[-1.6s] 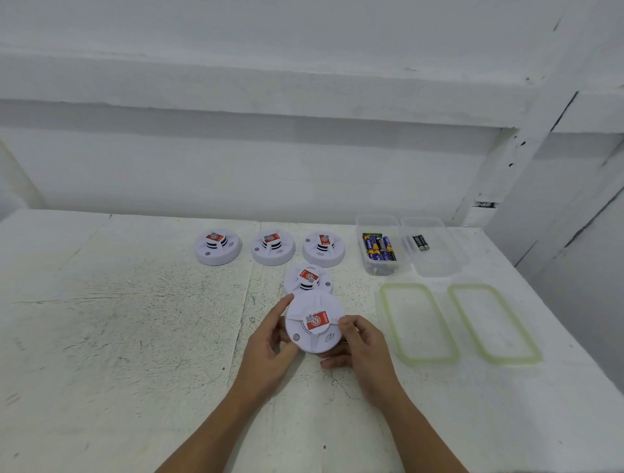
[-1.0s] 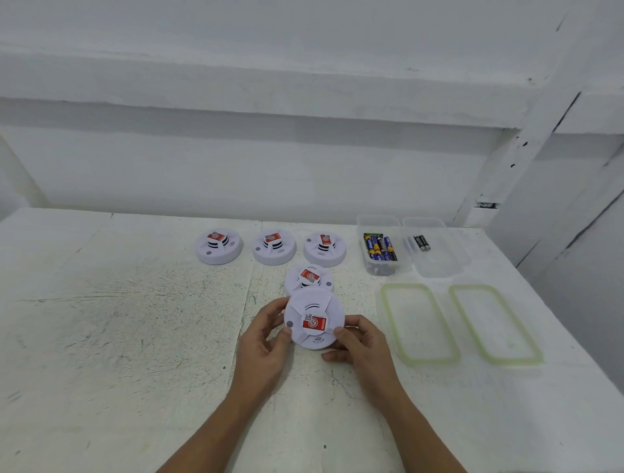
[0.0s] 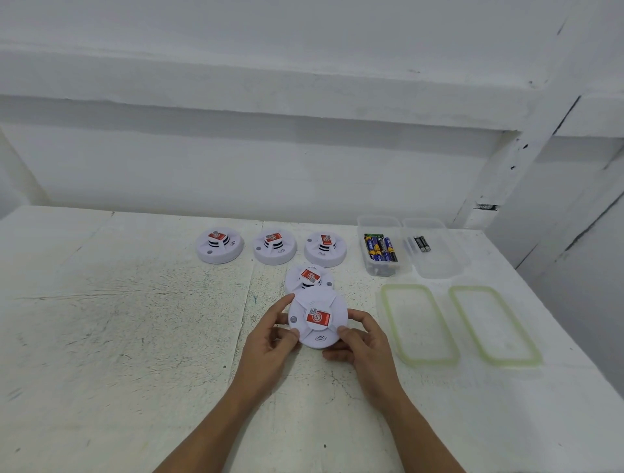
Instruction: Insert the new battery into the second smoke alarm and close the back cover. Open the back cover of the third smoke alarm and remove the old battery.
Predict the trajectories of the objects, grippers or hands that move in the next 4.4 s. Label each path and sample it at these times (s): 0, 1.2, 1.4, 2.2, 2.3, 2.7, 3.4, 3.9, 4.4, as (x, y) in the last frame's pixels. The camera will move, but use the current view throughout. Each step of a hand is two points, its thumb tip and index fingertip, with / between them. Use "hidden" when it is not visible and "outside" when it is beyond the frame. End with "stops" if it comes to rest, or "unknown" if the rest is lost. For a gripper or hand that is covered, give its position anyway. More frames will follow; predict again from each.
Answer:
white round smoke alarm: (318, 316) (317, 316) (318, 317) (264, 295) (246, 288) (234, 287) stops
white round smoke alarm: (219, 245) (219, 245) (219, 245) (219, 245) (219, 245) (219, 245) (217, 243) (216, 228) (287, 302)
left hand: (299, 330)/(298, 297) (294, 330)/(295, 300) (296, 328)/(295, 300) (235, 296)/(240, 280) (217, 283)/(227, 270) (209, 275)/(215, 280) (198, 247)/(205, 248) (193, 221)/(192, 218) (267, 296)/(264, 286)
right hand: (338, 327)/(336, 314) (337, 327)/(336, 315) (338, 328)/(336, 315) (277, 300)/(286, 311) (258, 290)/(268, 303) (242, 280)/(253, 294) (221, 246)/(225, 244) (227, 218)/(233, 211) (303, 283)/(307, 292)

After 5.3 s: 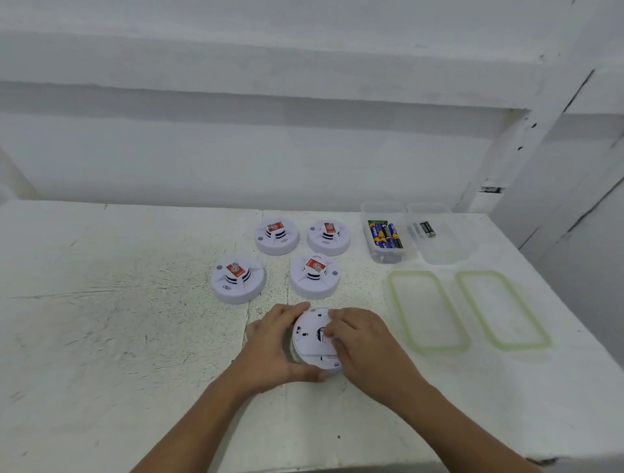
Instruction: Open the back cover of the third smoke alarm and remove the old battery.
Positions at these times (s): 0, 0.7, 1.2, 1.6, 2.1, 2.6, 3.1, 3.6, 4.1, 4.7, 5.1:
white round smoke alarm: (320, 339) (319, 339) (319, 340) (320, 340) (321, 341) (324, 337) (324, 338) (323, 333) (317, 331) (318, 330) (324, 327)
white plastic back cover: (318, 335) (317, 336) (318, 335) (319, 337) (320, 338) (358, 290) (356, 295) (352, 298) (363, 301) stops
black battery: hidden hidden hidden hidden hidden (317, 335) (317, 335) (317, 335) (313, 331) (313, 320) (329, 305)
left hand: (330, 379)/(317, 305) (337, 378)/(332, 316) (333, 379)/(322, 311) (333, 381)/(324, 310) (333, 377)/(323, 311) (333, 378)/(320, 314) (335, 377)/(320, 305) (339, 374)/(313, 301) (331, 368)/(315, 300) (331, 364)/(319, 306) (333, 366)/(315, 301)
right hand: (335, 348)/(327, 344) (319, 343)/(317, 324) (342, 342)/(325, 339) (351, 341)/(316, 321) (339, 341)/(323, 336) (355, 302)/(353, 280) (348, 301)/(356, 285) (351, 290)/(349, 285) (313, 315)/(308, 312) (310, 317)/(313, 313) (324, 300)/(327, 293)

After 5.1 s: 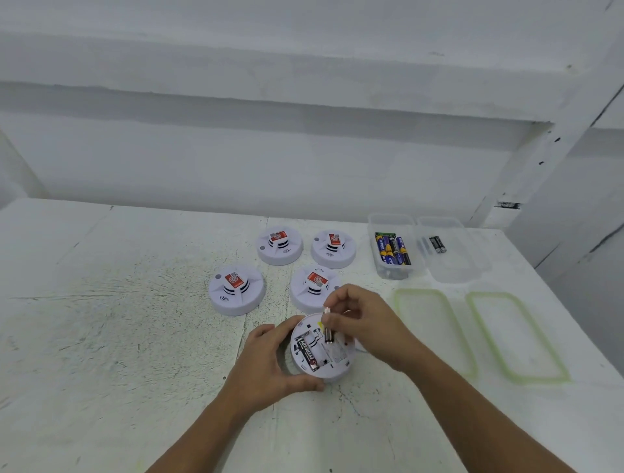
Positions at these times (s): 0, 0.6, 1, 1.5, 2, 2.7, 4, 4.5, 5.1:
white round smoke alarm: (322, 347) (326, 341) (328, 339) (327, 338) (324, 340) (318, 345) (326, 343) (330, 339) (331, 337)
black battery: (328, 326) (385, 286) (416, 265) (448, 244) (448, 244) (448, 244) (448, 244) hidden hidden
black battery: (308, 354) (308, 354) (308, 354) (308, 354) (308, 354) (312, 350) (386, 260) (445, 256) (441, 255)
right hand: (323, 319)/(327, 312) (457, 232)/(453, 229) (453, 236)/(447, 236) (460, 224)/(449, 226) (360, 294)/(348, 295) (341, 353)/(327, 358) (397, 268)/(396, 261) (453, 260)/(457, 249) (443, 256)/(446, 255)

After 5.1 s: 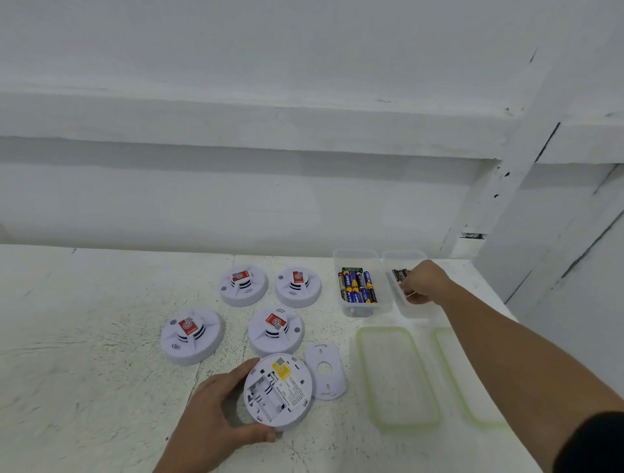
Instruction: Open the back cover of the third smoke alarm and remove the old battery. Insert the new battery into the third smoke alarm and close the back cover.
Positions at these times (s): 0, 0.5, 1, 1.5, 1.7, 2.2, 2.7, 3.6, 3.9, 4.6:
white round smoke alarm: (278, 390) (277, 391) (274, 390) (270, 393) (269, 392) (267, 394) (263, 395) stops
blue and yellow battery: hidden hidden hidden hidden (353, 275) (280, 371) (260, 402) stops
left hand: (280, 449)/(267, 364) (278, 447)/(262, 361) (278, 446)/(262, 362) (275, 447)/(260, 365) (275, 445)/(258, 363) (277, 443)/(264, 363) (273, 441)/(265, 367) (260, 435)/(257, 369) stops
right hand: (406, 291)/(408, 290) (390, 260)/(378, 259) (355, 283)/(352, 284) (360, 284)/(357, 287) (358, 268)/(355, 266) (286, 363)/(290, 362) (260, 412)/(259, 399) (270, 414)/(264, 406) (273, 411)/(266, 404) (275, 412)/(265, 406)

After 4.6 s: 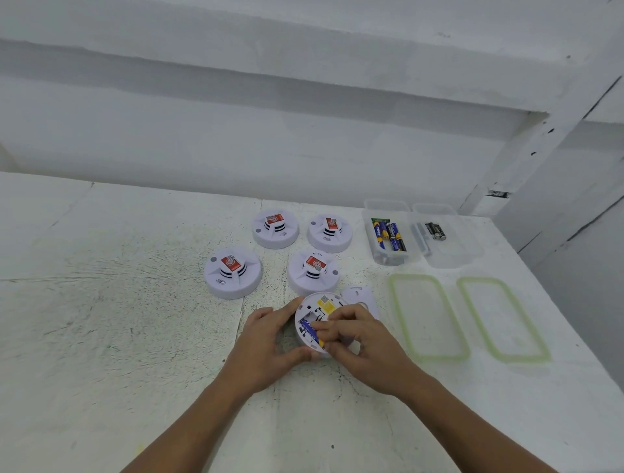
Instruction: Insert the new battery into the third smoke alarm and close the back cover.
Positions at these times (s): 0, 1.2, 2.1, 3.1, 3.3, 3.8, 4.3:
blue and yellow battery: hidden hidden (389, 239) (323, 322) (323, 326) stops
right hand: (328, 340)/(318, 335) (378, 219)/(374, 225) (385, 230)/(384, 231) (312, 314)/(313, 307) (313, 317)/(312, 310) (316, 313)/(313, 312) (312, 319)/(313, 313)

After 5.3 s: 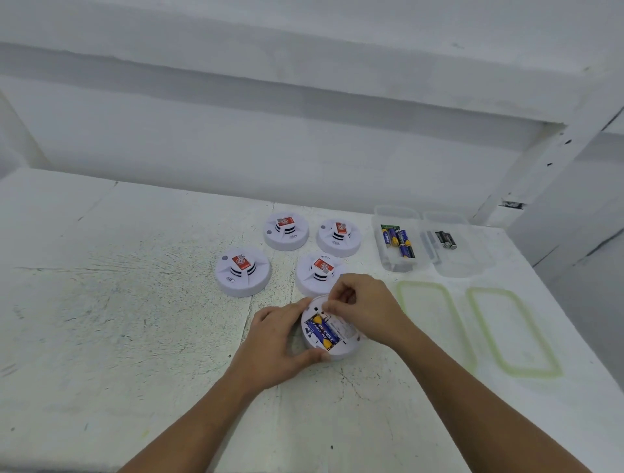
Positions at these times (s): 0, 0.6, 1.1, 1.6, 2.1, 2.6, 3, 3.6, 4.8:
white round smoke alarm: (331, 327) (328, 331) (328, 331) (327, 330) (327, 333) (326, 332) (325, 331) (325, 331) (342, 312)
white plastic back cover: hidden (364, 311) (369, 297) (348, 323) (328, 331) (323, 330) (323, 330) (323, 328) hidden
left hand: (336, 353)/(322, 297) (331, 357)/(325, 299) (333, 368)/(321, 306) (335, 367)/(323, 300) (330, 370)/(321, 307) (324, 371)/(312, 312) (324, 370)/(312, 312) (327, 371)/(311, 313) (323, 323)/(327, 301)
right hand: (325, 303)/(331, 302) (361, 320)/(378, 328) (368, 308)/(381, 321) (352, 337)/(347, 325) (343, 333)/(328, 327) (339, 334)/(316, 310) (334, 337)/(310, 304) (329, 338)/(312, 302) (362, 299)/(348, 295)

